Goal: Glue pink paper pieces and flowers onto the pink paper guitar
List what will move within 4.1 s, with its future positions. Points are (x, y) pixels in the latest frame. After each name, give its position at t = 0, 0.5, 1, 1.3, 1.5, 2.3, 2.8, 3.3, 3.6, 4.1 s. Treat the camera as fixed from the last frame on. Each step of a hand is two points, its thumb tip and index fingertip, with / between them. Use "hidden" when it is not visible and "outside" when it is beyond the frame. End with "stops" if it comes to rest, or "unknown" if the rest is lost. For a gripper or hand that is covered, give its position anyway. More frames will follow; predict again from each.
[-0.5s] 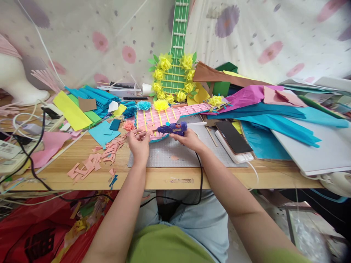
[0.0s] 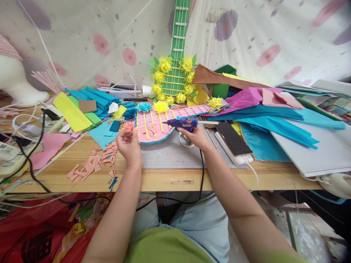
purple hot glue gun: (185, 124) (195, 119) (191, 121) stops
small pink paper piece: (131, 131) (116, 135) (124, 134) (124, 132) (124, 133) (124, 131) hidden hidden hidden hidden
left hand: (136, 129)/(127, 133) (118, 133)/(109, 132) (127, 133)/(118, 133) (127, 134)/(120, 134) (127, 135)/(120, 134) (125, 133)/(122, 132) (130, 135)/(118, 130) (130, 133)/(118, 127) (130, 133)/(118, 126) (108, 124)/(96, 121)
right hand: (178, 129)/(181, 132) (186, 121)/(189, 128) (183, 124)/(187, 130) (184, 123)/(187, 130) (184, 123)/(187, 130) (183, 124)/(187, 130) (182, 125)/(186, 129) stops

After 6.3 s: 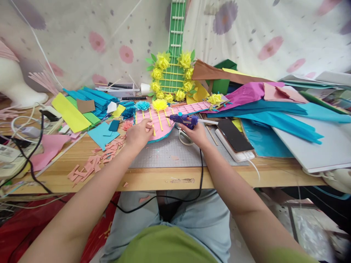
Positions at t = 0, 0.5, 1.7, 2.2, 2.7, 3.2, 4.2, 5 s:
purple hot glue gun: (186, 121) (185, 121) hidden (168, 114) (165, 118) (175, 120) (172, 128) (173, 127)
small pink paper piece: (152, 127) (152, 128) (140, 122) (152, 128) (154, 131) (148, 132) stops
left hand: (151, 129)/(151, 122) (153, 129)/(148, 121) (143, 122)/(139, 118) (154, 125)/(149, 125) (161, 134)/(153, 128) (149, 132)/(139, 128) stops

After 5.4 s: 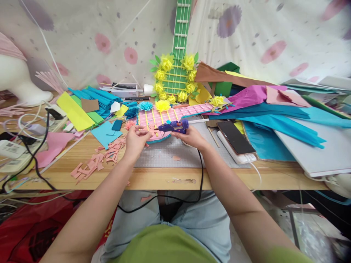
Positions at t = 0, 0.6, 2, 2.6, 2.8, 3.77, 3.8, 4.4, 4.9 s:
purple hot glue gun: (176, 127) (207, 126) (204, 125) stops
small pink paper piece: (152, 131) (146, 126) (138, 128) (139, 128) (144, 123) (140, 122) (140, 122) (138, 120) (145, 118)
left hand: (153, 133)/(144, 128) (149, 127)/(142, 120) (138, 134)/(140, 126) (139, 134)/(138, 119) (132, 131)/(128, 116) (133, 125)/(133, 121) (133, 125)/(133, 122) (132, 125)/(134, 121) (131, 127)/(134, 121)
right hand: (171, 133)/(171, 132) (201, 129)/(204, 133) (139, 135)/(138, 128) (141, 133)/(141, 128) (147, 126)/(146, 121) (141, 123)/(143, 119) (141, 123)/(142, 119) (140, 120)/(142, 118) (146, 120)/(148, 116)

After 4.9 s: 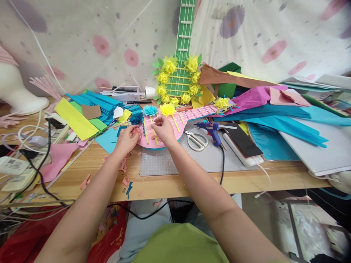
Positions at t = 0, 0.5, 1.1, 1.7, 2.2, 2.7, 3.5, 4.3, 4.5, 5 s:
small pink paper piece: (151, 124) (148, 122) (141, 127) (137, 129) (137, 130) (136, 129) (135, 130) hidden hidden hidden
left hand: (137, 134)/(139, 127) (136, 133)/(142, 131) (135, 134)/(138, 134) stops
right hand: (153, 126)/(155, 122) (150, 123)/(150, 119) (145, 126)/(144, 122) (141, 128)/(140, 125) (140, 129)/(137, 126) (140, 130)/(137, 128) (144, 131)/(137, 127) (137, 130)/(131, 126) (138, 130)/(131, 127) (140, 128)/(133, 124)

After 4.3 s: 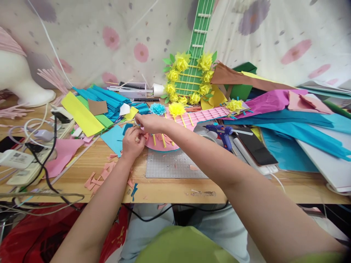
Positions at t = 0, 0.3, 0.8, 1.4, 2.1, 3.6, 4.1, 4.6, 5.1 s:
purple hot glue gun: (223, 131) (223, 131) (223, 131) (223, 131) (223, 131) (219, 129) (220, 129) (229, 124) (188, 122)
left hand: (141, 136)/(144, 136) (141, 136)/(144, 136) (140, 135)/(144, 134) (120, 116)/(120, 112) (162, 131)/(159, 132) (167, 136)/(167, 131) (166, 135)/(163, 128) (166, 134)/(166, 128) (165, 132)/(162, 127)
right hand: (144, 129)/(139, 125) (146, 129)/(138, 125) (147, 127)/(140, 123) (196, 133)/(192, 132) (218, 145)/(224, 149) (214, 135)/(219, 132) (214, 135)/(220, 132) (221, 130)/(222, 131) (183, 118)/(184, 124)

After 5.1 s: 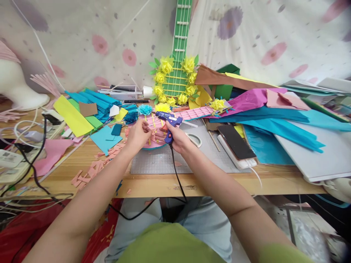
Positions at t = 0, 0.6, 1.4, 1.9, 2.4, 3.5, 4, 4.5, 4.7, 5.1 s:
purple hot glue gun: (171, 121) (170, 125) (168, 126) (168, 125) (172, 122) (203, 127) stops
small pink paper piece: (152, 131) (145, 130) (146, 130) (146, 130) (148, 131) (146, 129) (148, 129) (151, 126) (149, 125) (140, 123)
left hand: (151, 131)/(147, 126) (147, 130)/(139, 126) (148, 129)/(140, 126) (148, 130)/(141, 127) (150, 131)/(143, 126) (143, 133)/(149, 120) (144, 131)/(151, 124) (132, 115)/(133, 109) (137, 133)/(137, 126) (134, 132)/(135, 129)
right hand: (163, 118)/(167, 123) (166, 130)/(171, 135) (164, 132)/(170, 136) (164, 131)/(169, 133) (167, 127)/(173, 131) (202, 139)/(212, 138) (150, 135)/(149, 124) (151, 127)/(154, 121) (150, 125)/(154, 120) (142, 123)/(143, 120)

